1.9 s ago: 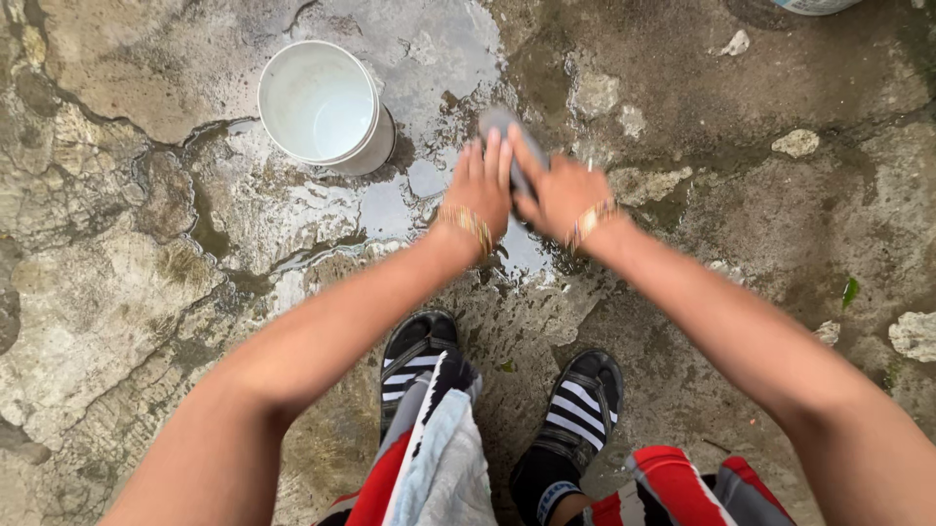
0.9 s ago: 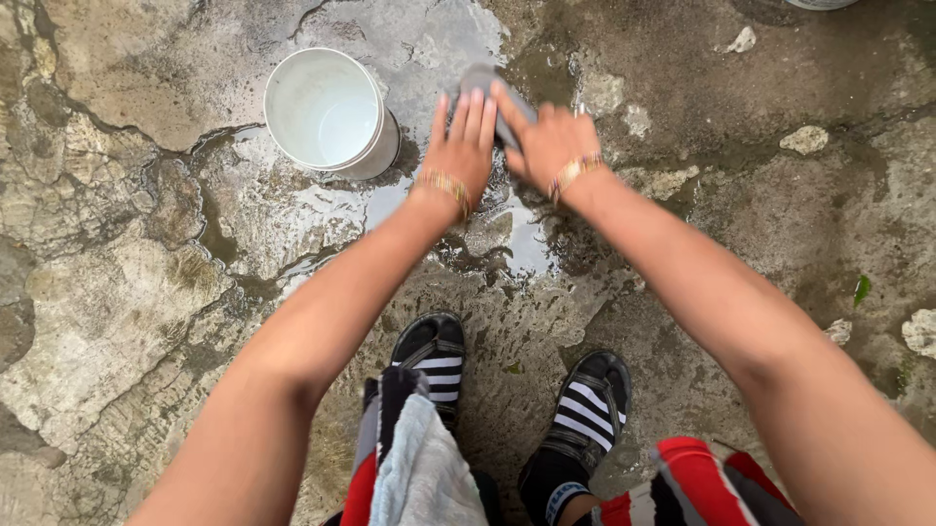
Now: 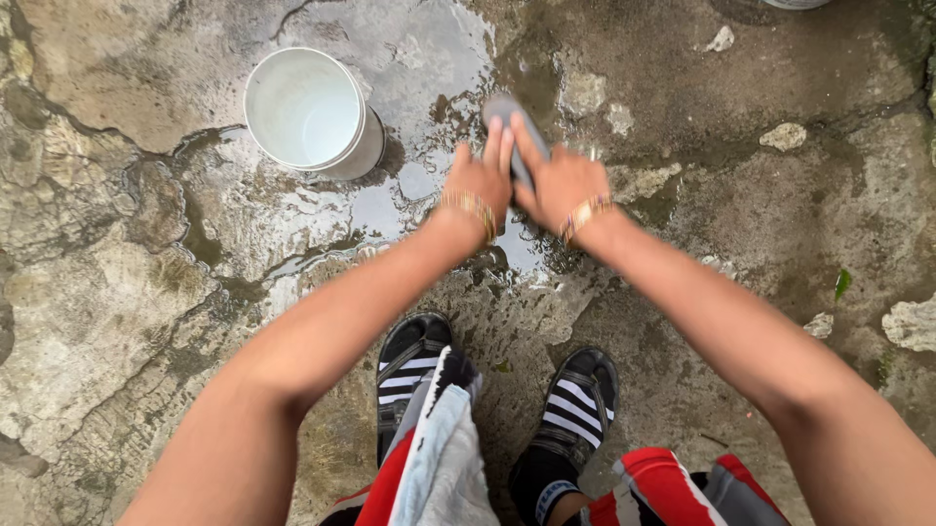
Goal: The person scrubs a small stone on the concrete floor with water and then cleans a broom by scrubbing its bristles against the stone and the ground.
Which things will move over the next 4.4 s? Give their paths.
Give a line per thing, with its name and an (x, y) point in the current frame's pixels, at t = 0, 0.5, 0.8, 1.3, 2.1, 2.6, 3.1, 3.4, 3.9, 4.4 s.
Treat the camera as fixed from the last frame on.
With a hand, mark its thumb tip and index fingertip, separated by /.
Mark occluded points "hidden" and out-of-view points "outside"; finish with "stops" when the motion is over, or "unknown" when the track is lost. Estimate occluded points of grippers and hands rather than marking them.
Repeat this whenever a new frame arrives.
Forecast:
gray oblong scrubbing stone: (521, 140) (543, 84) (560, 30) (577, 89) (538, 87) (463, 161) (448, 182) (436, 222) (443, 193) (404, 225)
left hand: (494, 196)/(498, 156) (522, 127)/(526, 99) (540, 68)/(554, 9) (550, 136)/(555, 108) (521, 110)/(540, 57) (457, 203)/(454, 188) (431, 229)/(427, 201) (408, 267)/(414, 223) (423, 236)/(422, 199) (377, 260)/(369, 197)
right hand: (519, 185)/(523, 114) (542, 121)/(547, 46) (549, 69)/outside (571, 124)/(584, 49) (536, 114)/(552, 50) (483, 198)/(450, 140) (449, 230)/(448, 155) (451, 265)/(418, 208) (442, 228)/(452, 154) (415, 253)/(386, 206)

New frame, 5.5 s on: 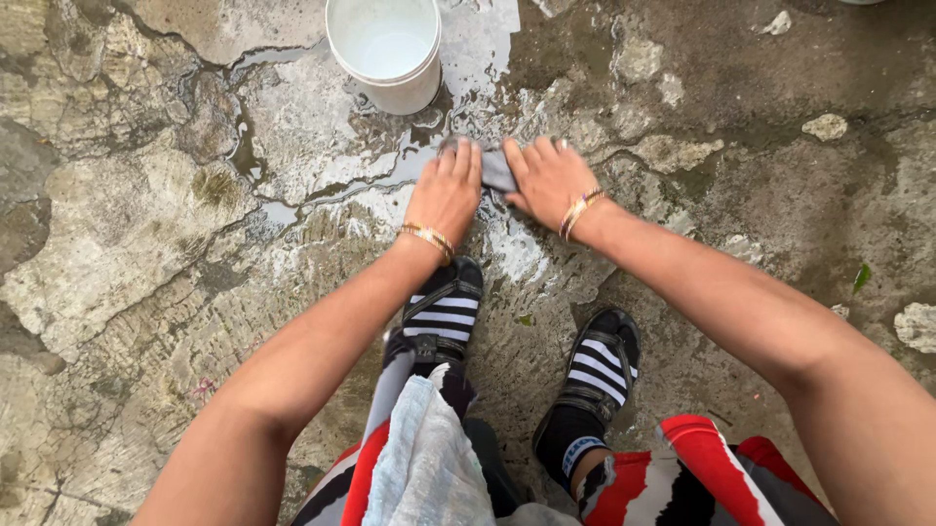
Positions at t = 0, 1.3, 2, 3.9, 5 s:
gray oblong scrubbing stone: (493, 168) (524, 139) (533, 126) (560, 100) (572, 106)
left hand: (463, 184)/(471, 140) (494, 142)/(498, 113) (511, 148)/(512, 92) (526, 111)/(530, 91) (550, 123)/(561, 69)
right hand: (506, 201)/(512, 138) (536, 170)/(540, 111) (548, 149)/(550, 85) (570, 133)/(580, 90) (566, 132)/(587, 74)

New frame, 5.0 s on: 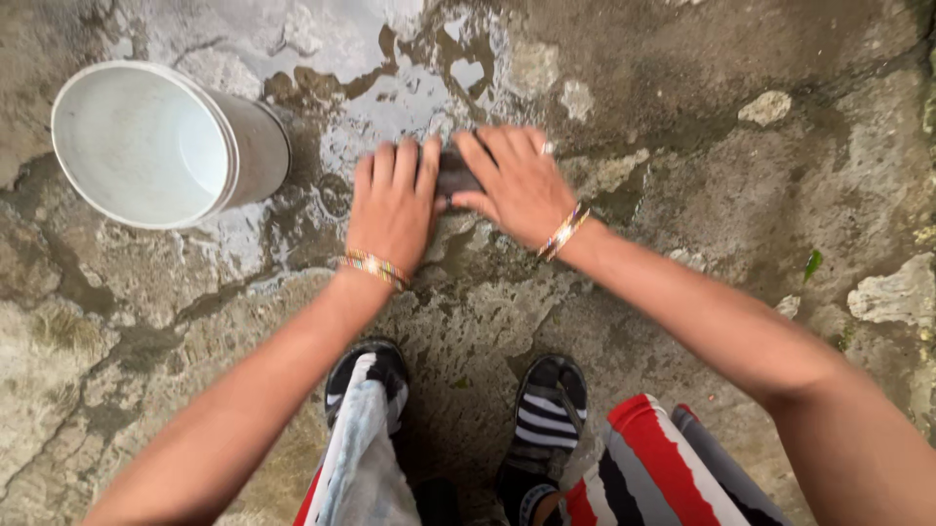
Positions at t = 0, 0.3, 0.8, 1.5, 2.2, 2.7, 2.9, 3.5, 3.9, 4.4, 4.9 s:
gray oblong scrubbing stone: (452, 171) (446, 123) (450, 154) (432, 85) (419, 29) (422, 38) (430, 95) (436, 107) (429, 83) (376, 91) (382, 121)
left hand: (432, 192)/(427, 130) (439, 153)/(426, 89) (442, 182)/(436, 116) (432, 119)/(413, 45) (421, 71)/outside (427, 82)/(401, 4) (432, 126)/(409, 51) (439, 134)/(414, 58) (430, 120)/(407, 43) (379, 127)/(346, 56) (386, 157)/(353, 86)
right hand: (453, 202)/(461, 131) (446, 169)/(462, 94) (451, 191)/(465, 117) (437, 126)/(445, 41) (420, 84)/outside (427, 95)/(438, 8) (435, 135)/(444, 54) (440, 144)/(447, 64) (435, 134)/(443, 50) (386, 137)/(389, 54) (392, 165)/(394, 85)

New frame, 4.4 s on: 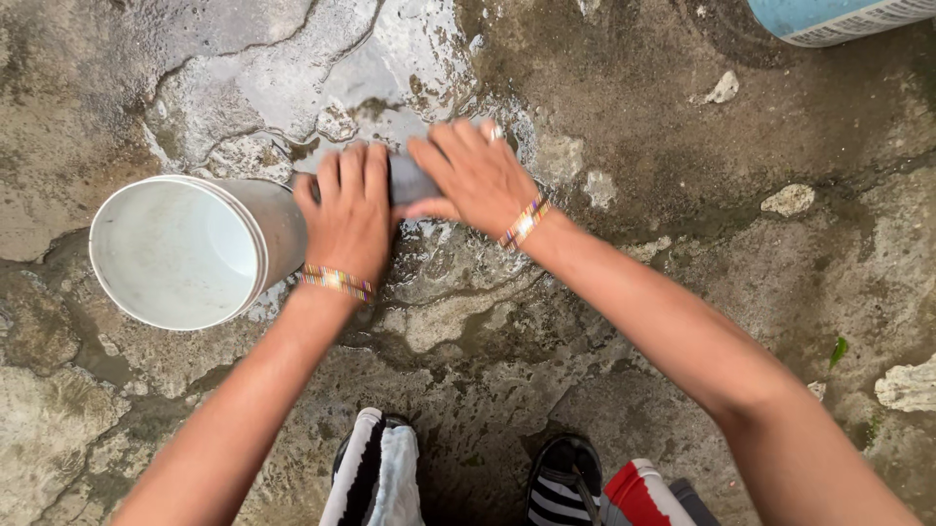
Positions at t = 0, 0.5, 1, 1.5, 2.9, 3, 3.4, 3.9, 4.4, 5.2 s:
gray oblong scrubbing stone: (404, 180) (408, 209) (418, 191) (433, 218) (414, 206) (405, 234) (376, 243) (380, 310) (384, 311) (436, 295)
left hand: (404, 211)/(377, 148) (409, 240)/(381, 176) (425, 223)/(396, 157) (433, 247)/(410, 184) (407, 238)/(393, 179) (396, 265)/(382, 208) (352, 263)/(344, 218) (353, 322)/(353, 279) (352, 328)/(356, 276) (404, 306)/(410, 262)
right hand: (411, 224)/(419, 147) (416, 252)/(422, 176) (429, 231)/(436, 157) (443, 258)/(448, 184) (424, 252)/(429, 181) (415, 280)/(417, 211) (390, 280)/(382, 217) (402, 336)/(385, 281) (409, 336)/(385, 284) (467, 315)/(448, 256)

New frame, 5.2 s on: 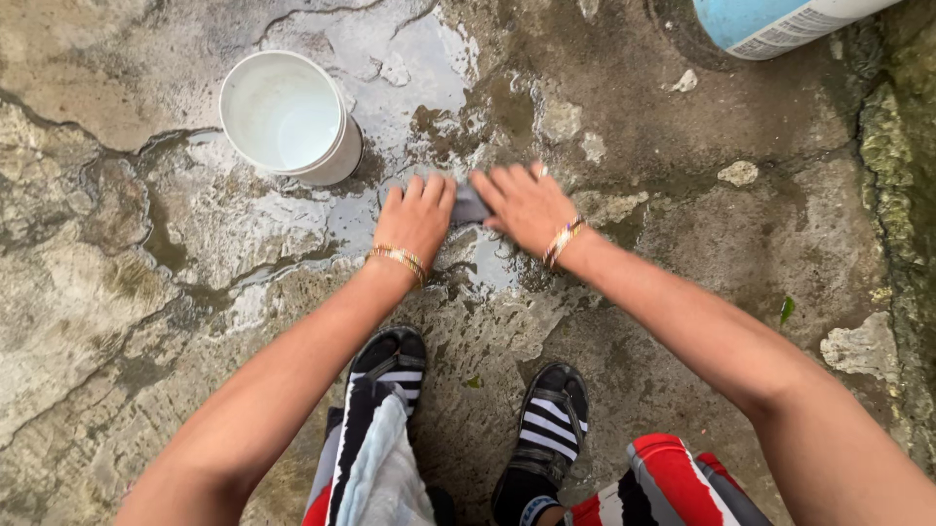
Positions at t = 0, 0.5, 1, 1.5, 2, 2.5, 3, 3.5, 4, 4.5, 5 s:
gray oblong scrubbing stone: (464, 203) (458, 212) (440, 229) (434, 231) (437, 232) (440, 198) (421, 205) (414, 209) (410, 212) (423, 221) (438, 227)
left hand: (436, 212)/(446, 173) (429, 220)/(442, 180) (416, 239)/(422, 202) (409, 243)/(416, 197) (412, 251)/(416, 204) (412, 216)/(419, 171) (396, 220)/(400, 176) (387, 220)/(395, 177) (382, 227)/(391, 183) (396, 231)/(404, 191) (412, 237)/(418, 196)
right hand: (486, 224)/(477, 167) (479, 233)/(469, 175) (463, 251)/(447, 193) (453, 253)/(443, 196) (461, 251)/(442, 201) (464, 217)/(448, 167) (448, 221)/(427, 169) (440, 228)/(423, 173) (439, 228)/(417, 176) (453, 230)/(428, 182) (465, 240)/(441, 188)

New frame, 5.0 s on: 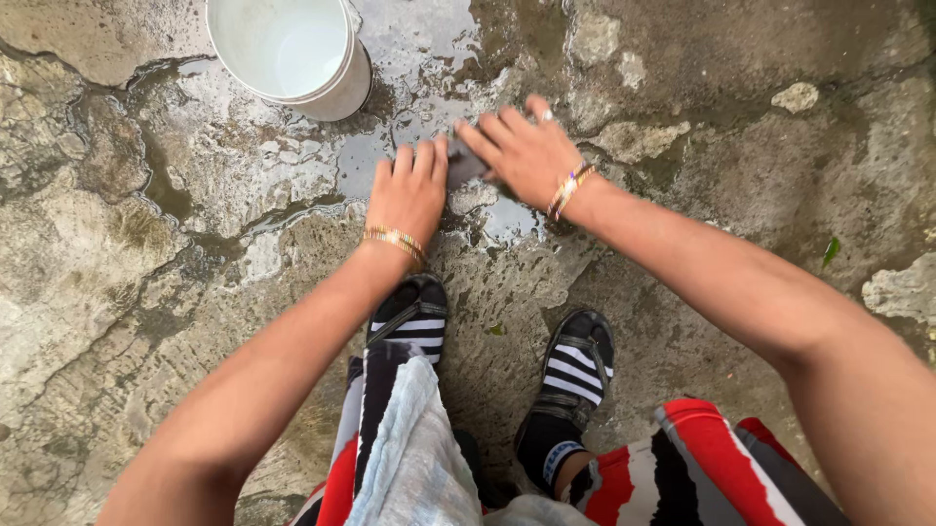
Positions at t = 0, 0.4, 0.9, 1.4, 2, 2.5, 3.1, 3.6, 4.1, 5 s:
gray oblong scrubbing stone: (459, 162) (463, 158) (439, 101) (440, 69) (436, 35) (435, 8) outside outside outside outside
left hand: (431, 174)/(436, 127) (434, 166)/(442, 121) (407, 122)/(414, 69) (411, 93)/(412, 30) (405, 57)/outside (408, 22)/outside outside outside outside outside
right hand: (489, 175)/(462, 115) (490, 173)/(470, 109) (466, 121)/(440, 53) (465, 92)/(442, 19) (459, 69)/outside (454, 50)/outside outside outside outside outside

